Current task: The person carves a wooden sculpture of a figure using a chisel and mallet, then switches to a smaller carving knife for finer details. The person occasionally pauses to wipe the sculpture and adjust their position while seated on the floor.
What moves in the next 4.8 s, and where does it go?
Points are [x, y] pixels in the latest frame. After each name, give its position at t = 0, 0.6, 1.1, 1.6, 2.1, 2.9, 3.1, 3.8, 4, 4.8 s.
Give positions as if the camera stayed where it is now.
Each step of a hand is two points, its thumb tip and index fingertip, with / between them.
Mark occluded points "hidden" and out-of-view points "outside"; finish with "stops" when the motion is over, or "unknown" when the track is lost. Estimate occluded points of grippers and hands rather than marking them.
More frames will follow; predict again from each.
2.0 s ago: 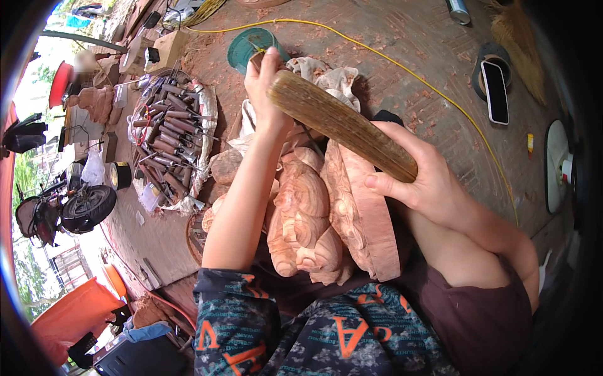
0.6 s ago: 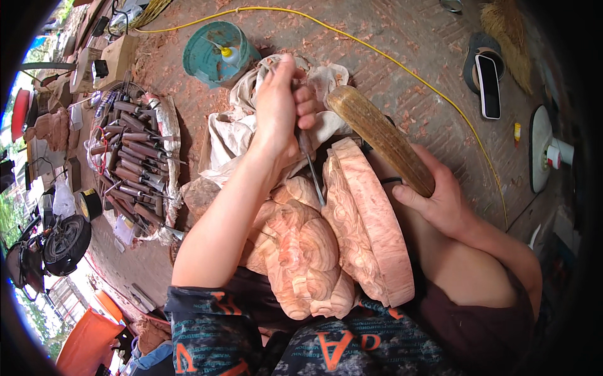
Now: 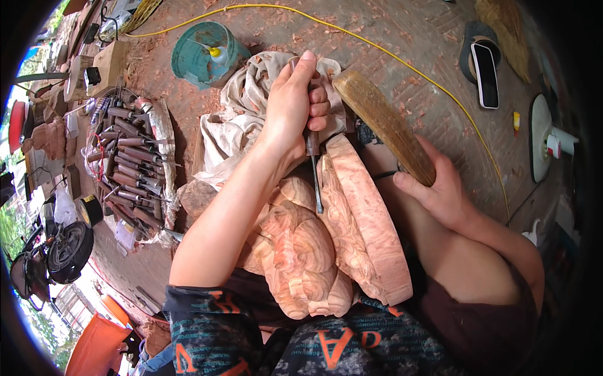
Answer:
wooden-handled chisel: [312, 139] [304, 133] [311, 143] [315, 147] [269, 125] [270, 215] [278, 228] [312, 375] [336, 255] [298, 311]
wooden mallet: [386, 127] [395, 117] [394, 118] [395, 116] [391, 121] [385, 125] [385, 126] [382, 127] [387, 127] [394, 127]
left hand: [310, 53]/[312, 75] [296, 40]/[311, 63] [307, 58]/[314, 78] [313, 62]/[321, 83] [230, 36]/[259, 45] [128, 133]/[204, 176] [154, 196]/[207, 225] [384, 373]/[368, 329] [414, 335]/[384, 320] [386, 346]/[374, 343]

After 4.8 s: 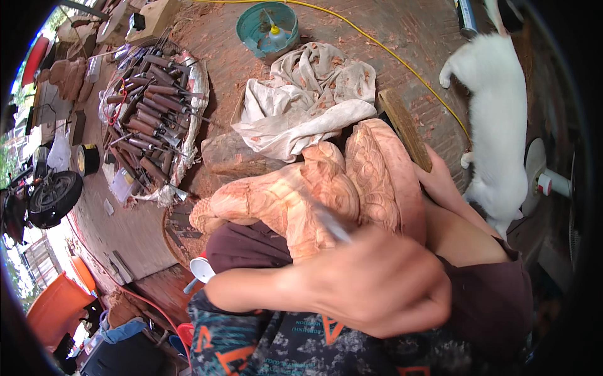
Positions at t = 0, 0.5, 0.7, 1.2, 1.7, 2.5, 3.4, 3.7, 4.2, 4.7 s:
wooden-handled chisel: [334, 226] [133, 134] [132, 131] hidden hidden hidden hidden hidden hidden hidden
wooden mallet: [405, 129] [411, 110] [414, 105] hidden hidden hidden hidden hidden hidden hidden
red mug with spoon: [202, 269] [202, 269] [202, 269] [202, 269] [212, 257] [146, 214] [146, 224] stops
round woven tray: [184, 235] [184, 235] [184, 235] [184, 235] [184, 235] [184, 235] [207, 219] [210, 238] [207, 266] [161, 185]
teal plastic bucket: [269, 31] [269, 31] [269, 31] [269, 31] [269, 31] [269, 31] [269, 31] [275, 28] [301, 2] [306, 4]
left hand: [410, 264]/[401, 259] [152, 134]/[145, 122] [154, 130]/[144, 121] [154, 187]/[149, 179] [225, 245]/[197, 222] [149, 211]/[130, 207] [210, 253]/[208, 255] [210, 272]/[206, 267] [206, 302]/[201, 296] [155, 242]/[151, 235]
right hand: [407, 163]/[410, 142] [411, 153]/[423, 132] [417, 146]/[430, 121] [426, 144]/[440, 125] [455, 150]/[465, 137] [472, 196]/[475, 179] [333, 61]/[320, 43] [299, 31]/[299, 27] [281, 22]/[275, 9] [207, 82]/[203, 82]

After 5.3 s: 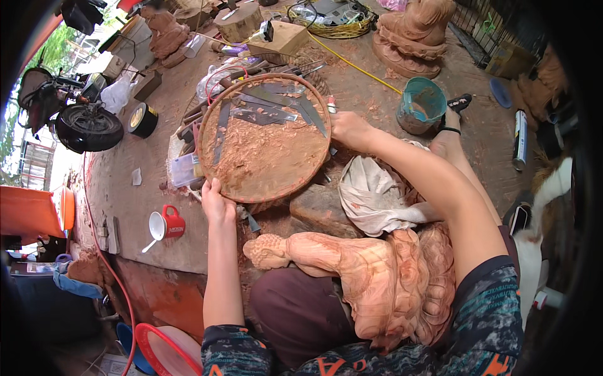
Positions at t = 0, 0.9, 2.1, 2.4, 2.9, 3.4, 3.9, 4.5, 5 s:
flat steel carving blade: hidden hidden [383, 338] outside outside [380, 368] outside outside [395, 369]
left hand: [213, 177]/[215, 170] [263, 117]/[267, 103] [309, 292]/[315, 275] [392, 365]/[399, 360] outside [392, 365]/[399, 363] [393, 362]/[407, 351] [397, 364]/[419, 353] [400, 363]/[421, 349]
right hand: [328, 132]/[324, 130] [484, 280]/[489, 259] outside/[414, 364] outside [419, 372]/[430, 371] [397, 367]/[395, 360] [393, 373]/[382, 358] [403, 368]/[392, 357] [414, 364]/[402, 357]

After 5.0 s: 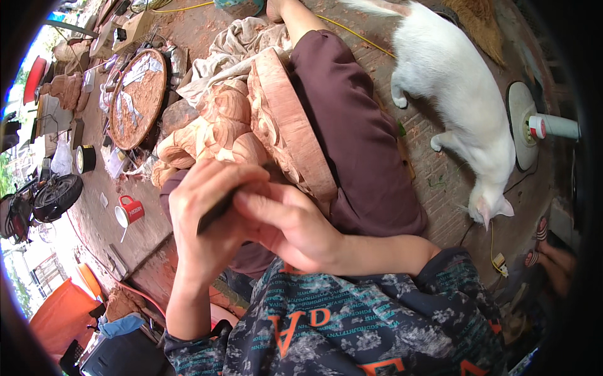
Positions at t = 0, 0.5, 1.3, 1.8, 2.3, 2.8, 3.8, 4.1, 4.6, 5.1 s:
flat steel carving blade: [224, 205] [228, 212] [275, 225] [295, 225] [295, 231] [287, 238] [254, 227] [258, 235] [249, 231] [265, 233]
left hand: [252, 203]/[259, 175] [256, 202]/[258, 179] [280, 206]/[271, 194] [304, 215]/[293, 208] [302, 221]/[292, 214] [295, 227]/[289, 216] [271, 225]/[272, 211] [269, 222]/[272, 210] [266, 222]/[267, 208] [275, 227]/[275, 212]
right hand: [248, 194]/[229, 189] [244, 203]/[232, 198] [269, 217]/[266, 209] [290, 221]/[284, 210] [288, 226]/[283, 214] [280, 228]/[272, 215] [259, 220]/[245, 211] [259, 211]/[242, 210] [258, 205]/[238, 204] [270, 224]/[259, 218]

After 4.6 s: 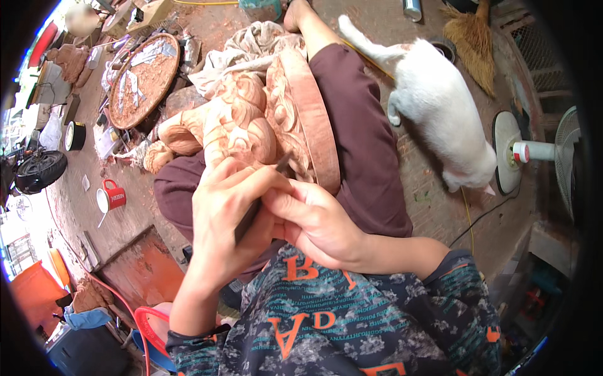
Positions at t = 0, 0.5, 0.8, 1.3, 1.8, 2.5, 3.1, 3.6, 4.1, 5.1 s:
flat steel carving blade: [254, 209] [268, 214] [258, 218] [260, 198] [260, 192] [248, 189] [272, 196] [266, 198] [268, 200] [219, 191]
left hand: [273, 201]/[277, 185] [279, 209]/[280, 193] [279, 213]/[267, 199] [268, 195]/[271, 188] [269, 194]/[265, 190] [248, 190]/[251, 183] [272, 210]/[269, 202] [270, 214]/[269, 209] [265, 214]/[267, 207] [246, 175]/[252, 168]
right hand: [269, 180]/[245, 181] [277, 203]/[262, 200] [296, 205]/[306, 181] [294, 178]/[299, 140] [289, 172]/[306, 141] [281, 176]/[302, 146] [284, 182]/[306, 146] [284, 181]/[305, 148] [289, 179]/[303, 148] [276, 170]/[300, 148]

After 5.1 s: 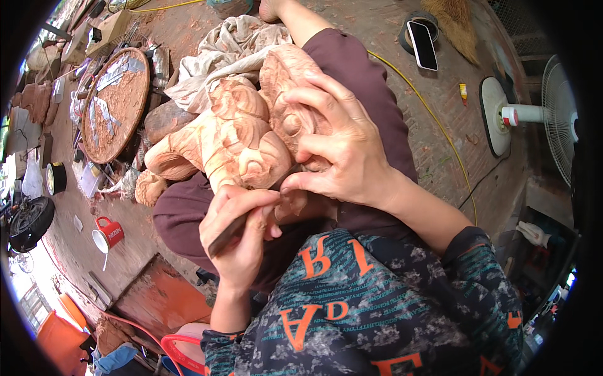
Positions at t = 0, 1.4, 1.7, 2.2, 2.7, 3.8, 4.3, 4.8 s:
carved wooden figure on lotus base: [245, 133] [273, 181] stops
flat steel carving blade: [240, 226] [227, 160] [223, 132] [232, 136] [281, 207] [281, 215] [266, 203] [236, 207]
left hand: [266, 202]/[272, 193] [265, 155]/[259, 152] [258, 136]/[248, 131] [260, 142]/[250, 129] [293, 196]/[290, 186] [297, 202]/[294, 190] [271, 191]/[274, 181] [260, 191]/[251, 179]
right hand: [294, 186]/[316, 159] [279, 154]/[237, 153] [282, 143]/[245, 140] [283, 151]/[247, 135] [297, 195]/[282, 160] [298, 200]/[289, 167] [285, 198]/[276, 160] [277, 175]/[260, 144]

